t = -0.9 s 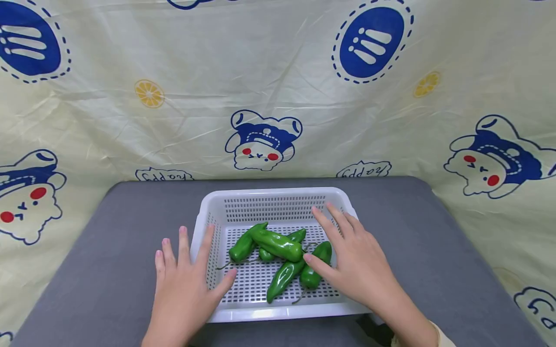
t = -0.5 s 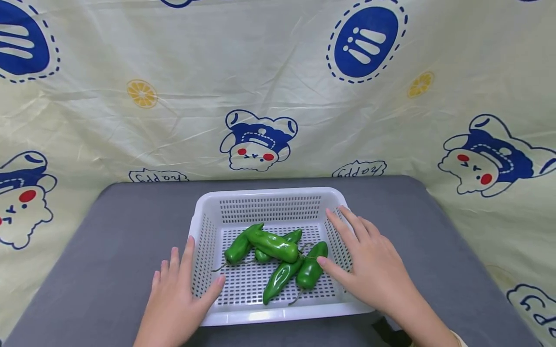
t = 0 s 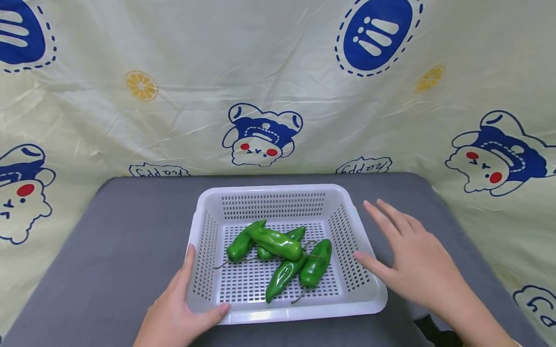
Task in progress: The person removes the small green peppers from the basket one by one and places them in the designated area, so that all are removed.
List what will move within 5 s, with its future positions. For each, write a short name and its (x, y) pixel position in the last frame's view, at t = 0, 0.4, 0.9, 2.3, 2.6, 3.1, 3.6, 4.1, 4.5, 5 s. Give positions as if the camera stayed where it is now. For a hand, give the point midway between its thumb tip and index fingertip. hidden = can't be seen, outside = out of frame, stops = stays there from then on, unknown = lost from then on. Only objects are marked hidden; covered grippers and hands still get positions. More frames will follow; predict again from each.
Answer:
small green pepper: (277, 242) (277, 242) (277, 242) (273, 242) (272, 238) (271, 230) (273, 228) (277, 226) (284, 222) (304, 213)
right hand: (367, 226) (363, 197) (279, 215) (269, 253) (269, 249) (269, 237) (272, 231) (277, 228) (282, 223) (299, 214)

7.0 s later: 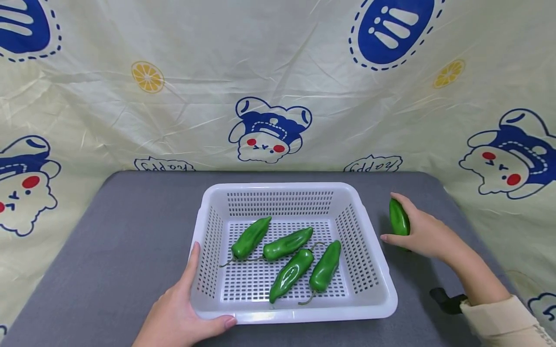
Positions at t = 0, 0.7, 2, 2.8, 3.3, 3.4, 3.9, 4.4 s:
small green pepper: (400, 220) (390, 235) (392, 240) stops
right hand: (393, 213) (386, 228) (379, 182) (281, 208) (271, 225) (270, 227) (268, 236) (270, 245)

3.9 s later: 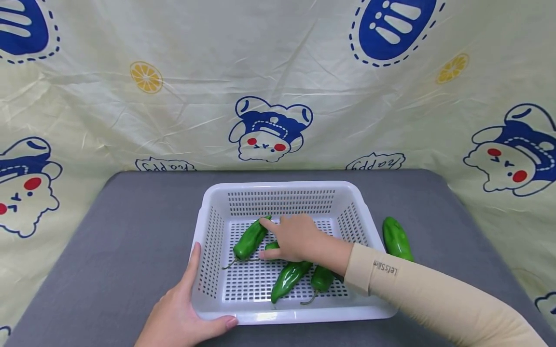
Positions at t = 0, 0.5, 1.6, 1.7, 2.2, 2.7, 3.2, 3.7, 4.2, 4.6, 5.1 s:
small green pepper: (250, 240) (250, 240) (246, 241) (246, 241) (244, 241) (236, 246) stops
right hand: (269, 236) (272, 245) (259, 230) (257, 230) (249, 230) (237, 240) (232, 246) stops

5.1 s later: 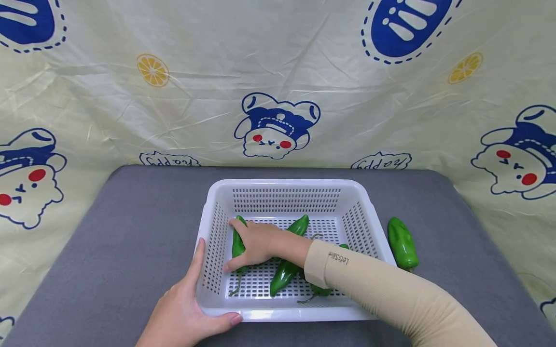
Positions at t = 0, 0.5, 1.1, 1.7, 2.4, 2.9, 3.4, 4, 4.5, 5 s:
small green pepper: (239, 244) (239, 244) (242, 244) (250, 234) (295, 217) (332, 212) (370, 208) (423, 216) (437, 234) (435, 245)
right hand: (237, 241) (238, 242) (240, 243) (244, 231) (286, 215) (321, 210) (361, 201) (415, 206) (427, 223) (427, 236)

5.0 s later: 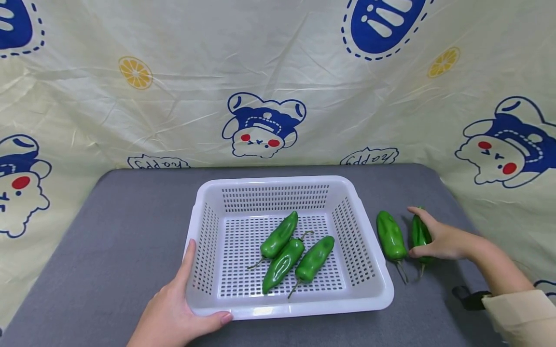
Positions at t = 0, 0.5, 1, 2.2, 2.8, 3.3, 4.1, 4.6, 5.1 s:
small green pepper: (280, 235) (280, 235) (280, 235) (280, 235) (280, 235) (280, 235) (265, 235) (273, 232) (272, 227)

